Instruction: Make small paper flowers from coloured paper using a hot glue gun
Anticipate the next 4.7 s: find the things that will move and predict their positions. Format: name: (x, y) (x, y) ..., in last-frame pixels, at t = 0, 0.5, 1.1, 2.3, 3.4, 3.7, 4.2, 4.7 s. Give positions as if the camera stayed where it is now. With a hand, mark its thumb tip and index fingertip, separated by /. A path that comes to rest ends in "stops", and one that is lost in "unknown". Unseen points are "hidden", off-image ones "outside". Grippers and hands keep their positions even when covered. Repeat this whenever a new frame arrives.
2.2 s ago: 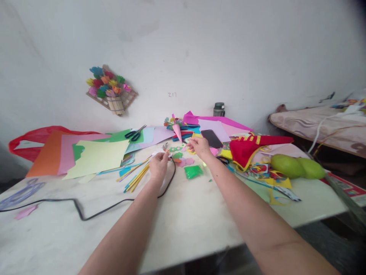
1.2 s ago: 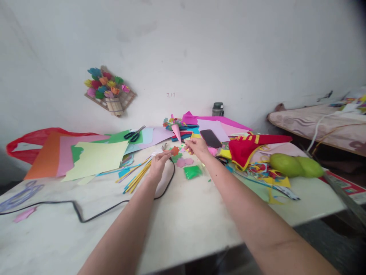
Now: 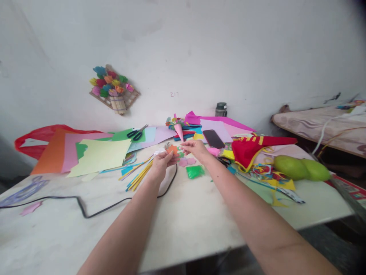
left hand: (175, 151)/(174, 155) (179, 156)/(179, 155) (174, 151)/(175, 153) (170, 151)/(170, 152) (167, 149)/(167, 151) stops
right hand: (181, 147)/(180, 145) (182, 143)/(181, 145) (180, 146)/(180, 147) (184, 147)/(186, 149) (183, 153)/(185, 154) stops

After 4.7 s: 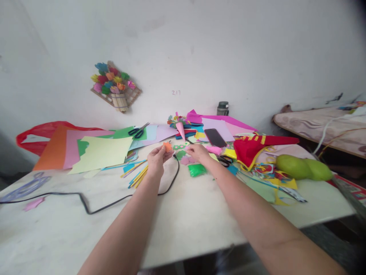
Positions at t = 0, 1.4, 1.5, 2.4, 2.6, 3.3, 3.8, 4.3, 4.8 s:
orange paper flower: (168, 147) (165, 146) (163, 146) (142, 144) (139, 143) (161, 157) (150, 154) (156, 155) (169, 152)
white hot glue gun: (162, 151) (162, 151) (162, 151) (162, 151) (162, 150) (173, 133) (173, 128) (182, 127) (183, 132)
bunch of yellow and blue paper sticks: (139, 175) (139, 175) (139, 175) (139, 175) (139, 175) (127, 169) (118, 164) (123, 164) (124, 163)
left hand: (167, 146)/(167, 148) (164, 146)/(163, 147) (163, 146)/(162, 147) (139, 143)/(140, 144) (136, 142)/(137, 143) (160, 154)/(160, 154) (149, 152)/(149, 154) (156, 151)/(154, 153) (168, 147)/(169, 150)
right hand: (187, 151)/(188, 154) (187, 154)/(188, 158) (187, 153)/(188, 157) (167, 154)/(168, 148) (170, 153)/(167, 147) (176, 141)/(180, 130) (176, 140)/(176, 138) (182, 139)/(182, 138) (181, 142)/(181, 141)

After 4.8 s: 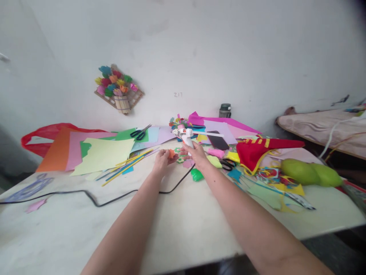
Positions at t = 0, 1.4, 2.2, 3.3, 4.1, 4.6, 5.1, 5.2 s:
orange paper flower: (171, 154) (173, 157) (172, 149) (177, 151) (165, 148) stops
white hot glue gun: (186, 135) (202, 121) (192, 133) (188, 137) (184, 143) stops
left hand: (170, 150)/(171, 153) (173, 151)/(173, 154) (173, 149)/(172, 148) (176, 152)/(173, 151) (166, 150)/(163, 151) stops
right hand: (183, 144)/(183, 144) (198, 130)/(195, 133) (187, 142)/(189, 144) (182, 148)/(185, 145) (181, 149)/(182, 152) (180, 151)/(183, 154) stops

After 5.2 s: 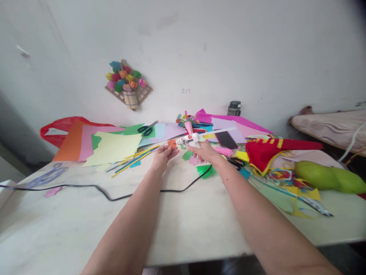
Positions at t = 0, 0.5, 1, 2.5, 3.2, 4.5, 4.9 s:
orange paper flower: (172, 144) (172, 144) (172, 144) (173, 145) (173, 145) (154, 135) (155, 126)
white hot glue gun: (191, 140) (191, 140) (191, 139) (191, 139) (191, 140) hidden (164, 147)
left hand: (173, 147)/(171, 148) (174, 147)/(173, 148) (174, 147)/(172, 148) (174, 147)/(173, 149) (174, 148)/(173, 149) (156, 138)/(154, 139) (157, 131)/(156, 132)

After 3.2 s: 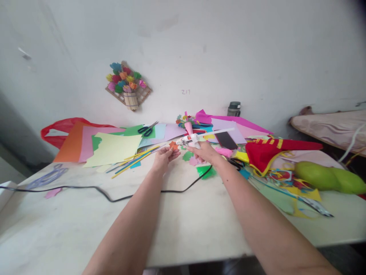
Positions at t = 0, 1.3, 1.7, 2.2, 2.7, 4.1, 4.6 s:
orange paper flower: (173, 146) (154, 136) (155, 127) (171, 138) (190, 146) (197, 148) (196, 148)
white hot glue gun: (192, 141) hidden (165, 148) (170, 155) stops
left hand: (174, 148)/(173, 150) (156, 139)/(155, 140) (157, 132)/(156, 133) (172, 140)/(171, 143) (192, 147)/(188, 150) (197, 150)/(193, 152) (197, 150)/(193, 151)

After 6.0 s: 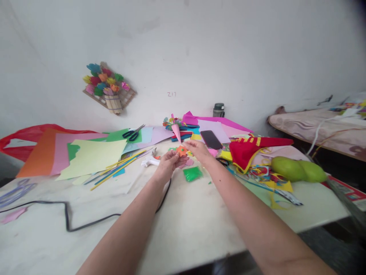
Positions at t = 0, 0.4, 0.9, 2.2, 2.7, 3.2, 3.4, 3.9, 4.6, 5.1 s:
left hand: (182, 153)/(179, 155) (183, 154)/(181, 155) (183, 155)/(182, 157) (179, 151)/(177, 154) (179, 152)/(178, 155) (179, 152)/(177, 155) (178, 151)/(176, 154) (175, 148)/(177, 153) (180, 151)/(178, 155) (175, 149)/(174, 156)
right hand: (183, 144)/(183, 146) (182, 148)/(184, 152) (181, 147)/(184, 154) (181, 149)/(182, 152) (180, 148)/(180, 152) (181, 145)/(181, 151) (182, 144)/(183, 150) (179, 149)/(181, 153) stops

